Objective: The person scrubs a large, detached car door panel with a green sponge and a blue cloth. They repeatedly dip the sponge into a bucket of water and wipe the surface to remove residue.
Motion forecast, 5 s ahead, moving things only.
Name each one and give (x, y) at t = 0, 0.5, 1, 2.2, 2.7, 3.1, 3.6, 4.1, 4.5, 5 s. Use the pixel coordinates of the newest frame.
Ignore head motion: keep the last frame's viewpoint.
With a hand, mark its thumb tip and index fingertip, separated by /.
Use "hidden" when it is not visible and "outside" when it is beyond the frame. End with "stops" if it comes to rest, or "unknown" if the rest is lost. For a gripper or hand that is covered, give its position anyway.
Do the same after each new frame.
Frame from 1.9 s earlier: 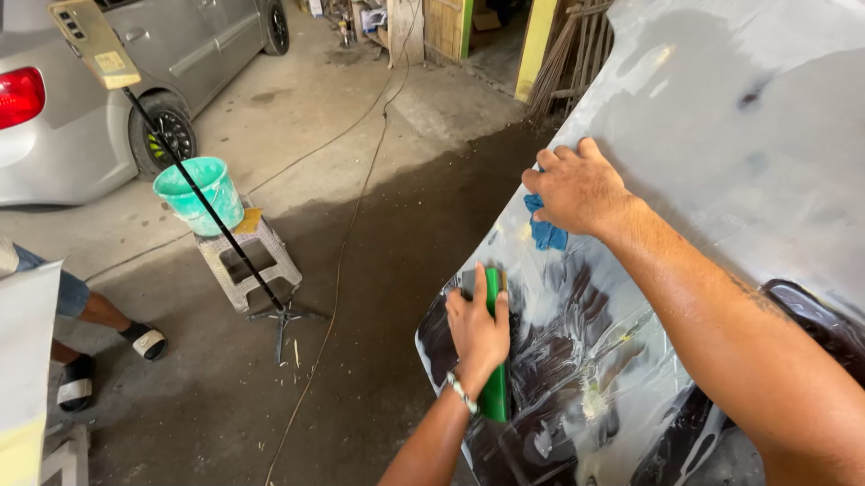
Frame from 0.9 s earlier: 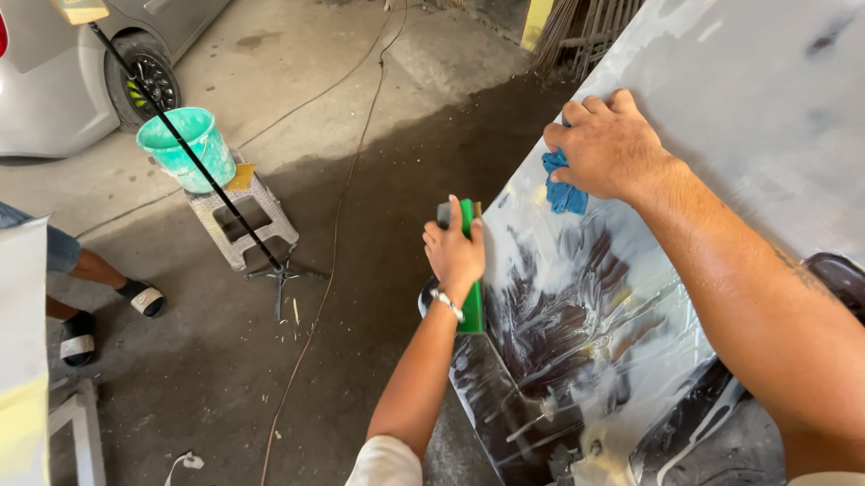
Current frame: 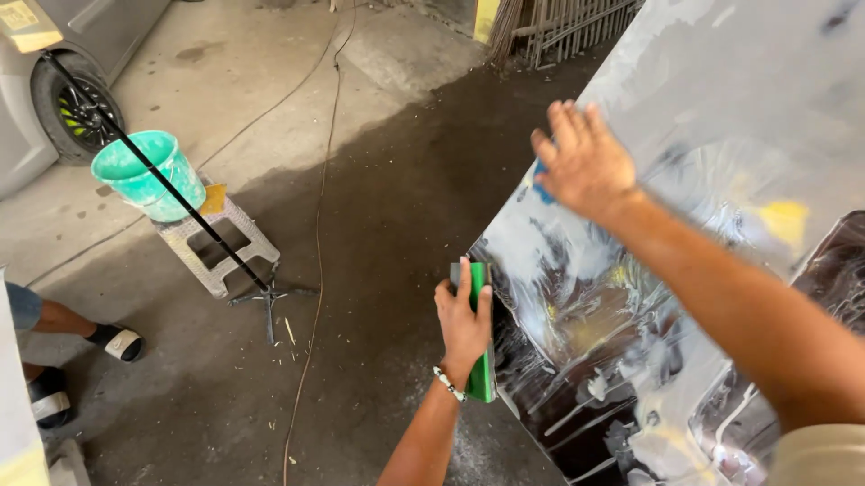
green sanding block with sandpaper: (477, 331) (389, 349) (437, 343) outside outside hidden outside outside outside outside
blue cloth: (543, 182) (480, 263) hidden outside outside hidden hidden outside outside outside
left hand: (490, 290)/(467, 260) (393, 306)/(370, 280) (446, 301)/(430, 270) outside outside unknown
right hand: (537, 176)/(538, 129) (494, 248)/(470, 234) (465, 325)/(458, 303) outside outside unknown

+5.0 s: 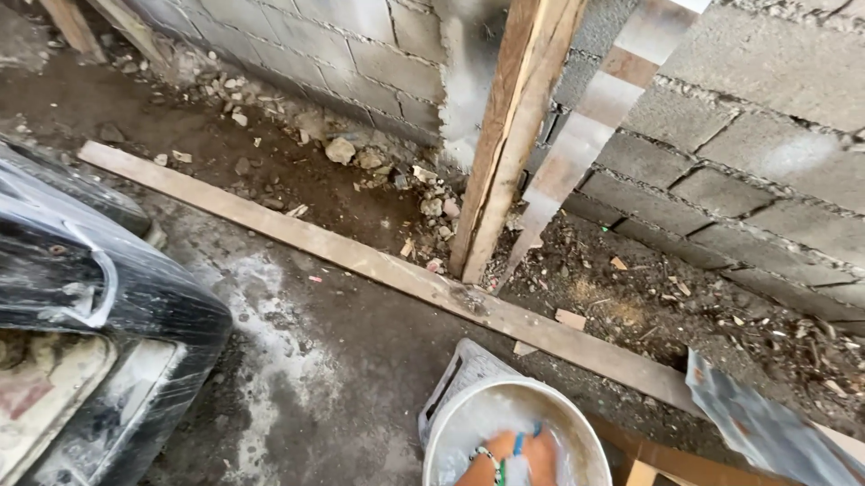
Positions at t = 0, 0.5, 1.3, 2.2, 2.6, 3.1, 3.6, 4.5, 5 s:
green sanding block with sandpaper: (501, 471) hidden hidden (501, 422) (513, 424) (520, 436) (514, 449) (517, 430) (513, 438)
blue cloth: (523, 440) (491, 451) (540, 429) (539, 404) (533, 403) (547, 416) (540, 377) (537, 394) (535, 404)
left hand: (528, 441)/(519, 444) (514, 453)/(515, 455) (513, 434)/(511, 436) (494, 380)/(494, 385) (492, 371)/(512, 372) (508, 376)/(526, 378) (522, 383)/(524, 370) (510, 382)/(513, 384) (517, 392)/(524, 393)
right hand: (523, 439)/(536, 442) (487, 430)/(501, 428) (531, 428)/(550, 414) (523, 417)/(534, 400) (517, 410)/(524, 395) (532, 420)/(538, 409) (530, 372)/(540, 371) (547, 407)/(556, 390) (540, 371)/(539, 382)

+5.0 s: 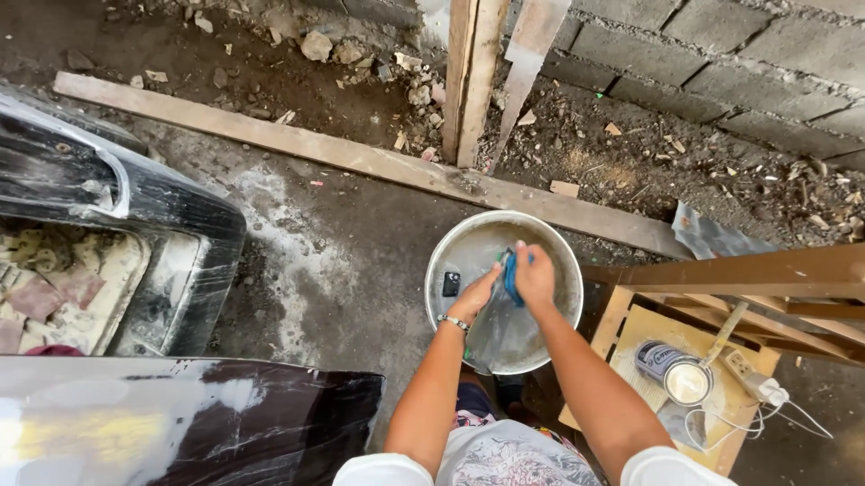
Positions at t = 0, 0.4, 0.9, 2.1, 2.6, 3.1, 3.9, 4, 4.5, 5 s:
green sanding block with sandpaper: (492, 308) (492, 301) (485, 298) (499, 368) (373, 439) outside outside outside outside outside
blue cloth: (514, 275) (509, 279) (504, 283) (475, 369) hidden hidden outside outside outside outside
left hand: (497, 264)/(507, 270) (485, 266)/(492, 269) (471, 258)/(492, 264) (514, 321)/(511, 323) (389, 424)/(386, 387) outside outside outside outside outside
right hand: (520, 243)/(520, 256) (512, 296)/(527, 277) (508, 273)/(496, 268) (454, 365)/(461, 370) unknown

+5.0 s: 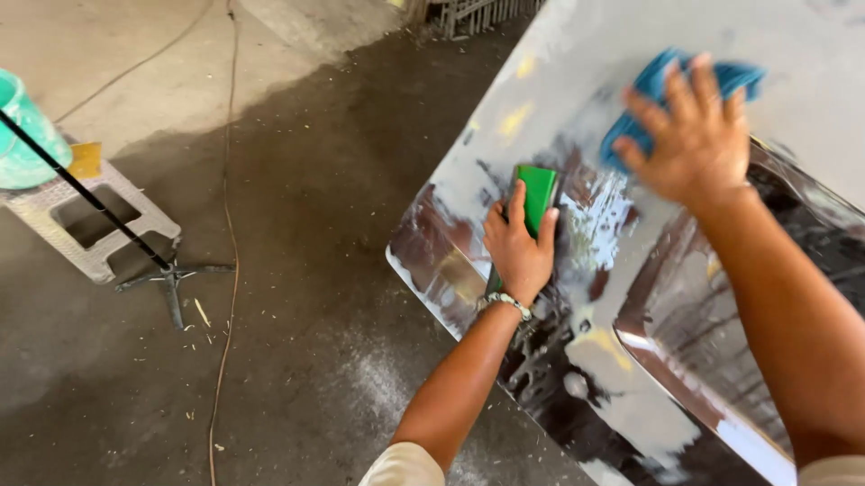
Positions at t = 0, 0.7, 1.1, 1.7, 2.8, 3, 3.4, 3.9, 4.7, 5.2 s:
green sanding block with sandpaper: (524, 229) (483, 210) (446, 215) (411, 241) (423, 294) (425, 309) (456, 330) (499, 356) (442, 373) (435, 386)
blue cloth: (672, 103) (612, 18) (588, 89) (463, 166) (515, 118) (438, 193) (637, 132) (553, 300) (432, 234) (509, 228)
left hand: (556, 212)/(519, 181) (509, 195)/(478, 167) (464, 198)/(438, 175) (423, 213)/(397, 194) (435, 266)/(393, 240) (439, 280)/(392, 258) (472, 304)/(432, 277) (512, 333)/(468, 307) (444, 342)/(407, 328) (438, 353)/(403, 342)
right hand: (608, 146)/(621, 89) (573, 42)/outside (535, 130)/(546, 65) (467, 182)/(451, 147) (469, 143)/(490, 86) (425, 206)/(422, 168) (596, 170)/(596, 118) (533, 325)/(530, 277) (422, 261)/(412, 229) (498, 259)/(481, 221)

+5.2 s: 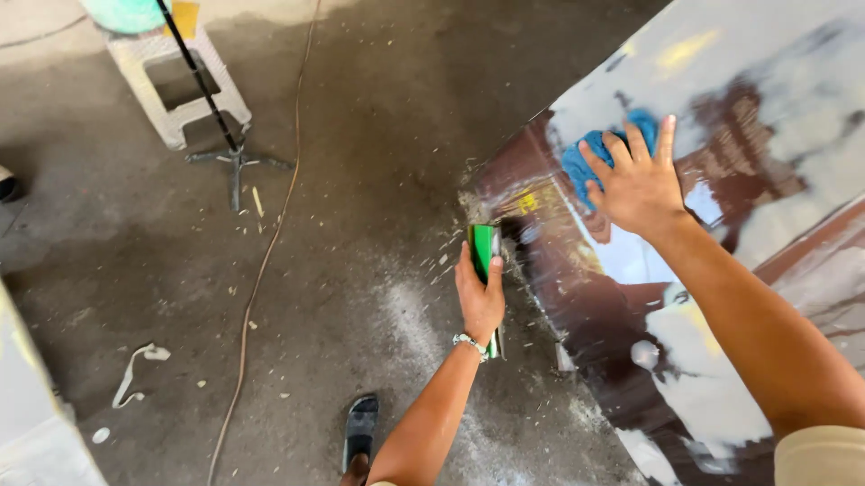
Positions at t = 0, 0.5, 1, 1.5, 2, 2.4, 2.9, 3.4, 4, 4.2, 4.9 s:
green sanding block with sandpaper: (485, 288) (494, 291) (571, 372) (572, 408) (474, 342) (516, 363) outside (576, 438) (490, 271) (527, 256) (652, 217)
blue cloth: (608, 157) (515, 169) (628, 349) (629, 378) (516, 192) (590, 347) outside (688, 410) (694, 127) (618, 253) (716, 314)
left hand: (498, 258)/(465, 242) (505, 262)/(473, 245) (580, 354)/(549, 322) (581, 390)/(550, 356) (478, 319)/(452, 297) (526, 345)/(499, 314) (635, 472)/(602, 415) (599, 421)/(572, 372) (507, 255)/(483, 222) (550, 247)/(529, 208) (682, 226)/(692, 175)
right hand: (585, 185)/(580, 142) (505, 195)/(491, 169) (615, 388)/(596, 355) (605, 403)/(591, 365) (493, 213)/(486, 184) (559, 371)/(551, 334) outside (649, 408)/(652, 372) (641, 144)/(665, 94) (588, 259)/(596, 220) (695, 306)/(716, 282)

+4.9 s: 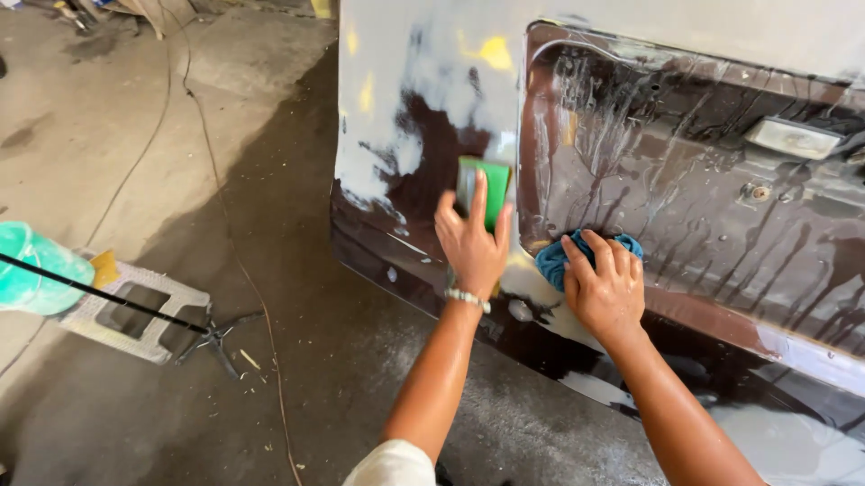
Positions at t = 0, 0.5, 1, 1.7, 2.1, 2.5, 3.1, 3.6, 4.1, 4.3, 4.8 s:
green sanding block with sandpaper: (482, 223) (487, 201) (500, 235) (492, 200) (483, 213) (494, 245) (467, 186) (455, 182) (452, 200) (504, 281) (520, 275)
blue cloth: (584, 259) (587, 248) (585, 251) (589, 253) (585, 250) (586, 251) (591, 248) (591, 245) (596, 243) stops
left hand: (510, 212)/(480, 178) (516, 198)/(487, 165) (523, 213)/(495, 179) (519, 183)/(491, 147) (510, 203)/(480, 171) (514, 223)/(485, 192) (496, 171)/(463, 141) (475, 161)/(440, 134) (474, 180)/(438, 155) (523, 260)/(493, 231) (544, 265)/(523, 235)
right hand: (568, 263)/(564, 236) (569, 260)/(568, 233) (570, 257)/(568, 231) (565, 257)/(565, 231) (567, 256)/(566, 230) (568, 255)/(567, 230) (570, 254)/(570, 230) (574, 251)/(572, 228) stops

